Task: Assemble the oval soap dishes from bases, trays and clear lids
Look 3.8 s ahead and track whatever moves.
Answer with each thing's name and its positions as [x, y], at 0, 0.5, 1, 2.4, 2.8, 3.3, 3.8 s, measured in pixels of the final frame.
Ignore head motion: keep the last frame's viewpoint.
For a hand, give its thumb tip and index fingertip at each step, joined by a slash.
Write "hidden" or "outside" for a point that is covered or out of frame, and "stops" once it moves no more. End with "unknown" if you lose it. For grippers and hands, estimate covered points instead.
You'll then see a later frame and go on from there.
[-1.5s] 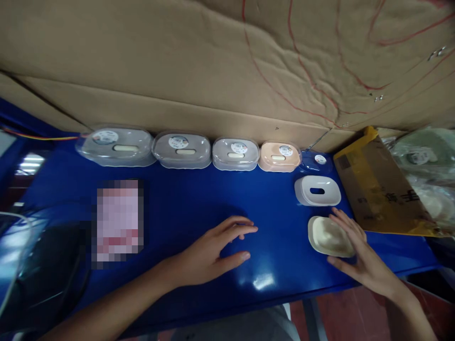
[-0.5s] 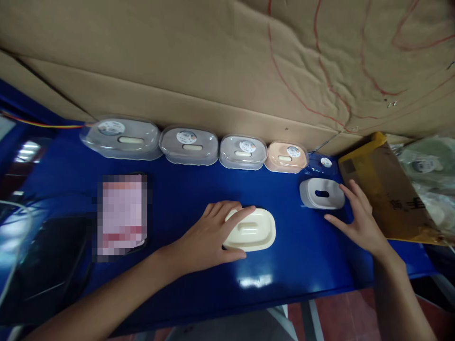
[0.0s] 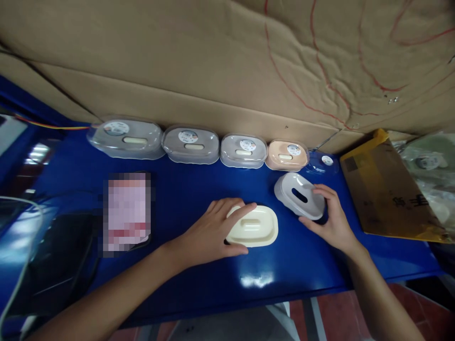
grey slotted tray: [299, 196] [254, 226] [253, 228] [253, 225] [254, 224] [252, 223] [250, 222]
clear lid with sticker: [323, 164] [323, 164] [323, 164] [341, 164] [255, 220] stops
left hand: [241, 248]/[254, 205] [240, 254]/[248, 192] [237, 252]/[255, 204] [238, 247]/[252, 200] [242, 248]/[240, 185] [247, 245]/[243, 187] [244, 242]/[248, 195]
right hand: [299, 218]/[310, 192] [266, 246]/[261, 220] [265, 246]/[255, 221] [326, 174]/[346, 152] [252, 243]/[257, 207] [248, 241]/[253, 209] [246, 244]/[250, 208]

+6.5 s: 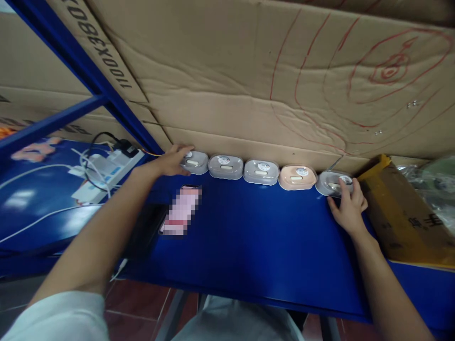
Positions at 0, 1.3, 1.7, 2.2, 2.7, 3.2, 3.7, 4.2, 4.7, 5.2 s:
cream oval base: [333, 187] hidden [342, 185] stops
grey slotted tray: [333, 185] [340, 184] [345, 184] stops
clear lid with sticker: [335, 183] [342, 182] [346, 183] stops
clear lid with sticker: [193, 160] [203, 164] [226, 195] stops
grey slotted tray: [195, 164] [195, 164] [195, 164] [205, 164] [204, 161] [202, 159] [228, 231] [220, 221] stops
cream oval base: [193, 163] [193, 163] [193, 163] [193, 163] [193, 163] [193, 163] [193, 163] [193, 163] [207, 167] [209, 218]
left hand: [192, 175]/[192, 147] [204, 177]/[203, 154] [222, 210]/[229, 184] [196, 169]/[206, 148] unknown
right hand: [326, 196]/[339, 179] [325, 197]/[338, 180] [313, 200]/[322, 180] [310, 203]/[315, 183] [309, 204]/[311, 185] [308, 204]/[311, 184] [309, 204]/[312, 185] [308, 204]/[312, 184] stops

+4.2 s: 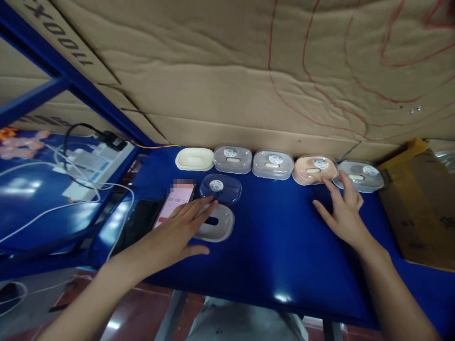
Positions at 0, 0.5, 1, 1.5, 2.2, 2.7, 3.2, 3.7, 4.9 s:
cream oval base: [195, 159] [199, 161] [193, 228] [199, 269] [198, 266] stops
clear lid with sticker: [232, 157] [232, 157] [232, 157] [232, 157] [232, 157] [232, 158] [272, 202] [269, 196] [269, 196]
left hand: [207, 240]/[219, 204] [201, 168]/[204, 149] [182, 237]/[197, 199] [183, 283]/[208, 253] unknown
right hand: [315, 200]/[321, 178] [315, 201]/[322, 177] [313, 204]/[321, 179] [308, 206]/[313, 181] [308, 208]/[314, 182] [311, 209]/[313, 183] [310, 207]/[312, 183] [311, 208]/[312, 184] [310, 208]/[307, 188]

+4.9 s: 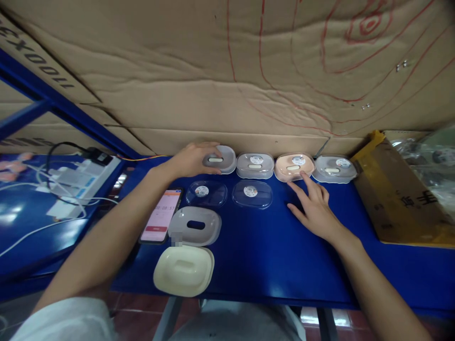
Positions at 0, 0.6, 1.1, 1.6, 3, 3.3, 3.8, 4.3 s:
grey slotted tray: [219, 159] [217, 162] [212, 149] [201, 149] [252, 225] [248, 223] stops
cream oval base: [216, 161] [214, 164] [216, 164] [216, 162] [214, 166] [215, 167] [215, 166] [249, 247]
left hand: [221, 173]/[221, 160] [222, 174]/[219, 161] [211, 162]/[211, 146] [202, 156]/[197, 142] [204, 166]/[211, 155] [204, 173]/[213, 157] [204, 170]/[210, 155] [220, 256]/[243, 221]
right hand: [292, 203]/[287, 184] [286, 203]/[281, 185] [223, 156]/[226, 160] [222, 162]/[227, 165] [266, 247]/[256, 241] [265, 242]/[254, 238] [264, 242]/[252, 238] [287, 268]/[281, 234]

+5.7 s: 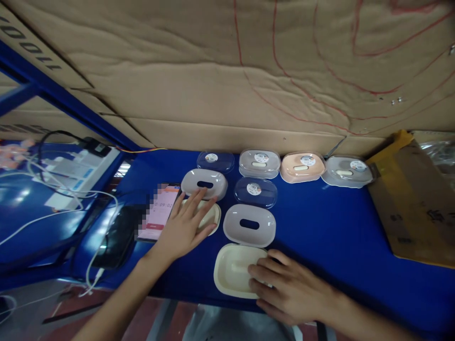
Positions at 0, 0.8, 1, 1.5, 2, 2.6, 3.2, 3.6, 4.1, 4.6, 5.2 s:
clear lid with sticker: [259, 162] [258, 162] [257, 160] [285, 167] [328, 186] [306, 200] stops
grey slotted tray: [259, 166] [259, 166] [259, 166] [259, 166] [259, 166] [259, 166] [259, 161] [258, 160] [257, 156] [243, 206] [262, 220]
cream oval base: [259, 166] [259, 166] [259, 166] [259, 166] [259, 166] [259, 166] [259, 162] [258, 160] [257, 158] [244, 205] [262, 221]
left hand: [213, 221]/[217, 200] [243, 305]/[251, 297] [246, 298]/[251, 293] [239, 300]/[251, 297] [246, 295]/[251, 291] [245, 293]/[253, 290] [247, 289]/[253, 285] [246, 290]/[252, 285] [246, 299]/[251, 293] [225, 248]/[232, 188] [253, 258]/[260, 211]
right hand: [256, 303]/[252, 285] [269, 180]/[259, 158] [265, 173]/[255, 150] [290, 177]/[275, 157] [331, 203]/[324, 193] [310, 218]/[301, 209] [266, 173]/[259, 171] [265, 170]/[256, 168] [264, 172]/[255, 168] [266, 234]/[236, 225] [290, 257]/[275, 249]

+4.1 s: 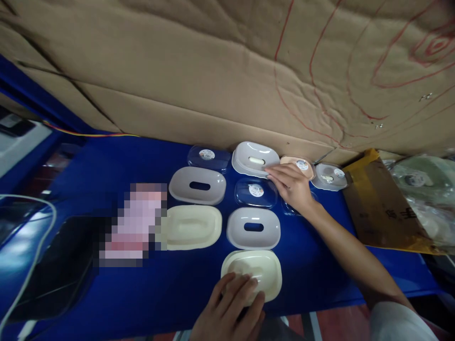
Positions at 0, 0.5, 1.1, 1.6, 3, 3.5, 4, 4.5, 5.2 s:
cream oval base: [252, 276] [256, 289] [256, 289] [256, 289] [256, 289] [251, 274] [247, 269] stops
grey slotted tray: [255, 159] [259, 218] [282, 231] [293, 257] [309, 236] stops
cream oval base: [256, 161] [261, 215] [279, 230] [249, 249] [317, 293] [311, 292] [303, 283] [306, 278] [306, 278]
left hand: [258, 312]/[263, 304] [269, 267]/[250, 195] [287, 271]/[274, 219] [276, 297]/[275, 216] [276, 339]/[282, 296] [253, 296]/[271, 291] [247, 295]/[266, 289] outside [281, 301]/[286, 259]
right hand: [270, 177]/[261, 172] [296, 244]/[294, 243] [316, 264]/[318, 261] [292, 296]/[295, 223] [322, 326]/[330, 270] [324, 322]/[319, 285] [323, 306]/[311, 277] [336, 250]/[342, 231] [289, 182]/[289, 160]

